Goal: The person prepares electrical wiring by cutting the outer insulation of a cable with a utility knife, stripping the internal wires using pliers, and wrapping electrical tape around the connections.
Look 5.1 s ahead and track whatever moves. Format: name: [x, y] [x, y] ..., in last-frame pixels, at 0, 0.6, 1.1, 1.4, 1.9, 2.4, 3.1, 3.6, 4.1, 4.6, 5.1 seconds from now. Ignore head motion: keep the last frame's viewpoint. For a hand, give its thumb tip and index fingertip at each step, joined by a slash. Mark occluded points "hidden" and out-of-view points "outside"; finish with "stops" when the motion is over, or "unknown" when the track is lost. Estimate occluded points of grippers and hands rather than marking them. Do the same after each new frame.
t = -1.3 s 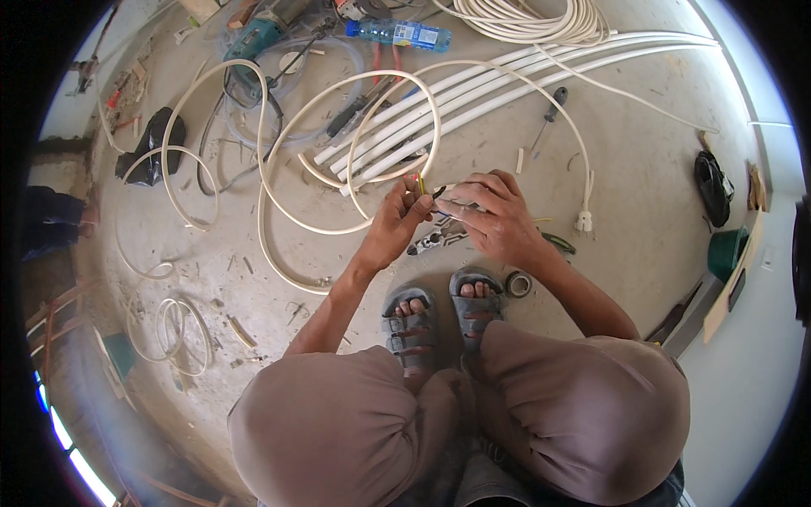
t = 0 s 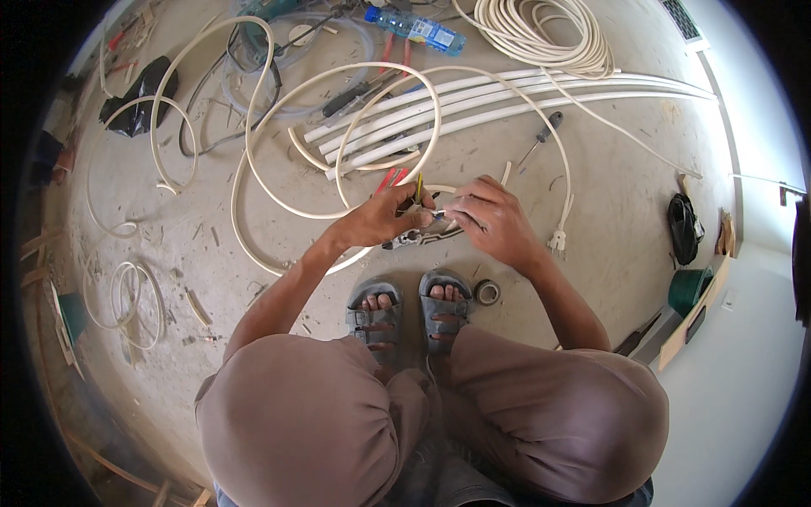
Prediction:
black and green handled pliers: [523, 267] [523, 267] [523, 267] [523, 267] [523, 267] [523, 267] [523, 267] [523, 267] [523, 267] [510, 250] [540, 258]
left hand: [429, 215]/[427, 209] [429, 210]/[424, 206] [432, 223]/[425, 218] [433, 228]/[427, 223] [433, 229]/[427, 224] [426, 238]/[420, 232] [426, 232]/[419, 226] [427, 228]/[419, 223] [430, 233]/[424, 228] [424, 210]/[416, 205] [431, 225]/[426, 220]
right hand: [457, 213]/[449, 204] [454, 220]/[450, 211] [452, 222]/[452, 216] [453, 221]/[455, 219] [453, 224]/[455, 219] [440, 226]/[442, 221] [451, 234]/[438, 219] [443, 233]/[443, 228] [439, 237]/[445, 234] [511, 271]/[521, 255] [540, 280]/[545, 279]

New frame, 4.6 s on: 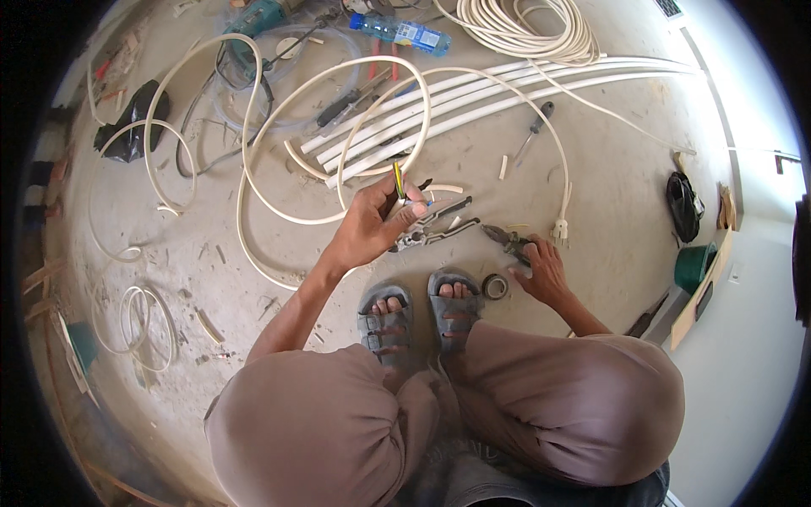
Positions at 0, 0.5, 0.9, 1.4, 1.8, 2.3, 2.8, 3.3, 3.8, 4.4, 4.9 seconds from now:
black and green handled pliers: [512, 242] [540, 246] [505, 229] [494, 238] [492, 251] [498, 256] [499, 216] [490, 218] [500, 218] [491, 204] [489, 199]
left hand: [422, 210]/[414, 206] [430, 225]/[425, 220] [424, 239]/[423, 231] [425, 244]/[425, 236] [427, 250]/[425, 244] [428, 255]/[426, 246] [424, 235]/[419, 230] [426, 232]/[421, 228] [425, 235]/[419, 230] [431, 224]/[425, 221] [427, 218]/[420, 219]
right hand: [515, 263]/[523, 245] [543, 268]/[549, 266] [540, 249]/[546, 237] [535, 256]/[534, 239] [528, 268]/[538, 254] [529, 276]/[538, 281] [553, 231]/[543, 214] [546, 226]/[539, 217] [547, 242]/[537, 228] [547, 199]/[534, 192] [547, 194]/[533, 182]

